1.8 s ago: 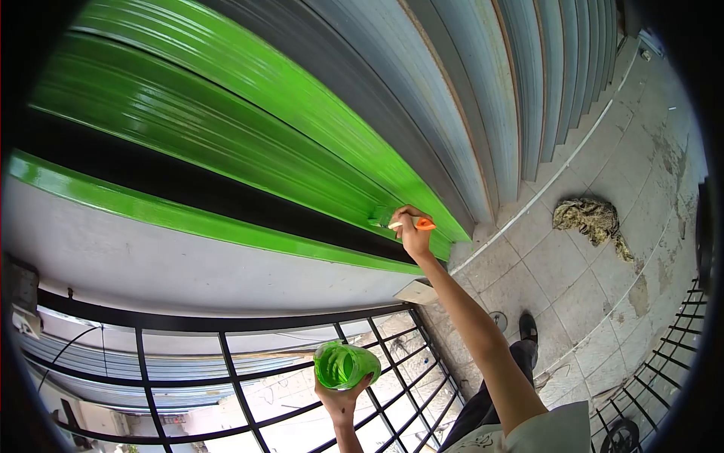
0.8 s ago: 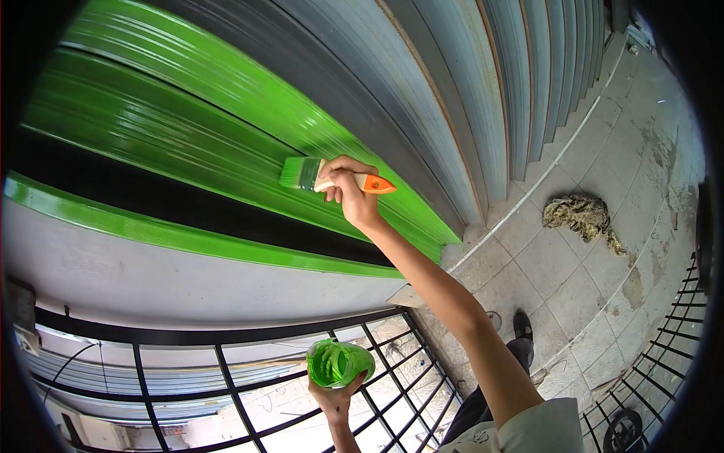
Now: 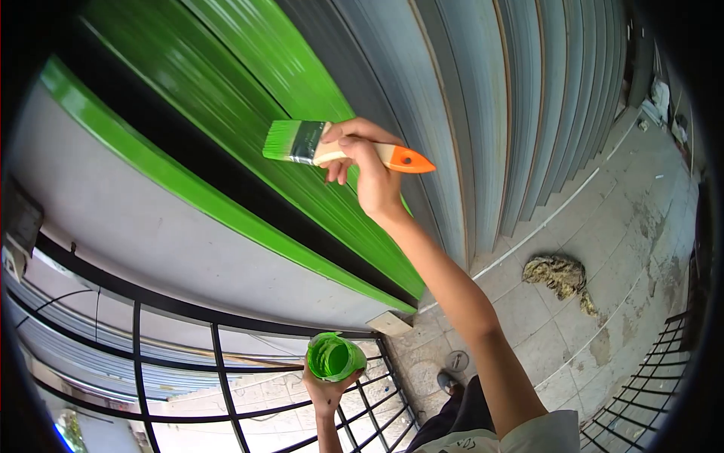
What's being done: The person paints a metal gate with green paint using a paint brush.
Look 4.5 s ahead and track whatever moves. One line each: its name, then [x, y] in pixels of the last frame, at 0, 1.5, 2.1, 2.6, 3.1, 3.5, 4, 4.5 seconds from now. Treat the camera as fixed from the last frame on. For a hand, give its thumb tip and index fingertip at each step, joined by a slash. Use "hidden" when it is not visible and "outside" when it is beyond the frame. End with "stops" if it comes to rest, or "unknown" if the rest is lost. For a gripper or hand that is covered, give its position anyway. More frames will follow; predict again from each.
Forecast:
paint brush with orange-tipped handle: [339, 147] [328, 385] [348, 301] [373, 333] [413, 349] [424, 314] [421, 247] [406, 234]
plastic cup of green paint: [335, 357] [285, 358] [314, 339] [331, 327] [354, 340] [363, 320] [356, 318] [342, 333]
left hand: [361, 369]/[327, 345] [330, 352]/[235, 333] [351, 332]/[267, 317] [373, 342]/[280, 309] [394, 360]/[339, 316] [394, 340]/[353, 302] [382, 326]/[344, 307] [366, 340]/[333, 323]
right hand: [344, 144]/[327, 145] [248, 387]/[314, 377] [279, 316]/[358, 319] [319, 341]/[351, 340] [411, 362]/[408, 350] [428, 316]/[417, 302] [416, 244]/[417, 238] [403, 234]/[406, 227]

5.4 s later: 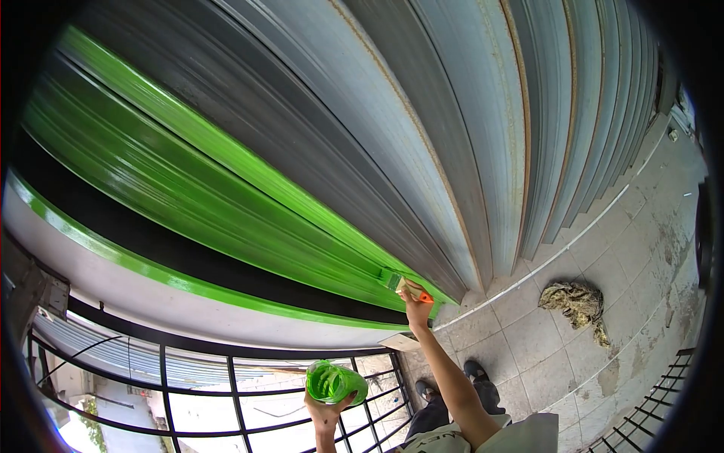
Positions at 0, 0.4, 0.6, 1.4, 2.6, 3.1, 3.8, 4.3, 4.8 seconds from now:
paint brush with orange-tipped handle: [407, 288] [362, 263] [403, 287] [396, 288] [335, 247] [298, 242] [293, 245] [345, 276] [355, 280]
plastic cup of green paint: [335, 383] [336, 385] [335, 385] [330, 386] [329, 396] [322, 395] stops
left hand: [354, 392]/[327, 373] [355, 393]/[328, 371] [354, 394]/[327, 373] [350, 395]/[322, 377] [349, 403]/[323, 388] [347, 403]/[316, 383] [344, 402]/[311, 381] unknown
right hand: [399, 287]/[404, 279] [367, 271]/[370, 258] [397, 286]/[401, 278] [386, 287]/[389, 281] [334, 253]/[336, 250] [300, 251]/[301, 245] [296, 255]/[300, 246] [342, 275]/[345, 267] [354, 280]/[355, 274]

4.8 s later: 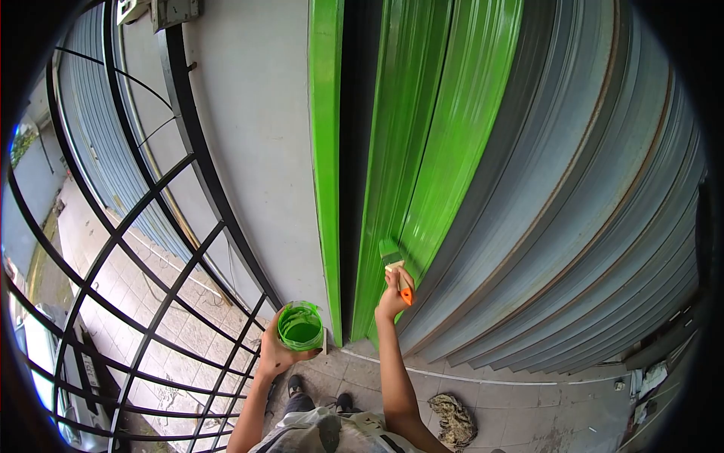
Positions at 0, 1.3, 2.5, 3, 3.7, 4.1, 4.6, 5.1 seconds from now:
paint brush with orange-tipped handle: [396, 268] [410, 233] [389, 297] [393, 288] [397, 287] [396, 297] [347, 340] [334, 318]
plastic cup of green paint: [301, 326] [292, 329] [281, 338] [278, 341] [281, 336] [298, 331] [296, 311] [289, 318]
left hand: [318, 350]/[296, 311] [310, 351]/[283, 310] [299, 361]/[271, 321] [296, 362]/[270, 323] [301, 359]/[272, 318] [311, 353]/[284, 308] [312, 329]/[282, 284] [302, 335]/[286, 291]
right hand: [396, 267]/[399, 265] [411, 243]/[412, 240] [390, 298]/[391, 295] [392, 286]/[393, 284] [396, 289]/[397, 287] [400, 305]/[403, 296] [337, 352]/[344, 332] [317, 321]/[328, 317]

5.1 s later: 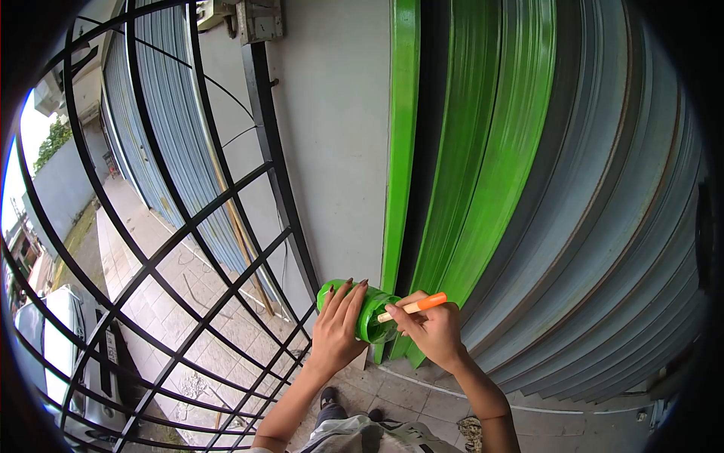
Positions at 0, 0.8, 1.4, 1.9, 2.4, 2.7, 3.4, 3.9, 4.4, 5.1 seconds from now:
paint brush with orange-tipped handle: [405, 309] [404, 318] [436, 316] [469, 256] [455, 264] [459, 237] [452, 254] [439, 238] [376, 285] [369, 287]
plastic cup of green paint: [360, 311] [366, 315] [393, 309] [397, 267] [364, 283] [359, 289] [353, 299] [356, 289] [362, 289] [359, 294]
left hand: [367, 329]/[363, 285] [375, 333]/[364, 284] [403, 335]/[385, 285] [406, 295]/[393, 251] [371, 306]/[368, 269] [365, 310]/[361, 276] [357, 319]/[357, 285] [364, 312]/[353, 267] stops
right hand: [391, 311]/[399, 309] [390, 318]/[397, 313] [444, 319]/[440, 308] [473, 265]/[473, 257] [461, 267]/[461, 260] [462, 248]/[462, 239] [456, 260]/[456, 254] [446, 242]/[441, 235] [359, 283]/[366, 281] [351, 283]/[365, 288]

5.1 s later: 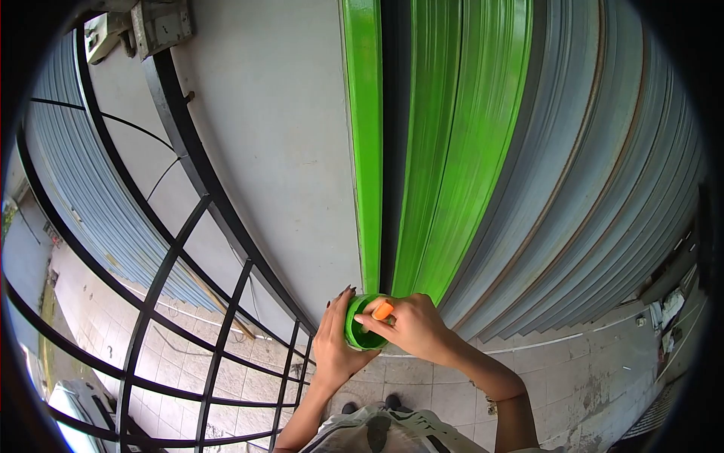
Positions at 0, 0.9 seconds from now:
paint brush with orange-tipped handle: [378, 316] [417, 306]
plastic cup of green paint: [364, 322] [371, 309]
left hand: [376, 341]/[349, 291] [388, 331]/[354, 284]
right hand: [358, 320]/[373, 317] [435, 302]/[424, 296]

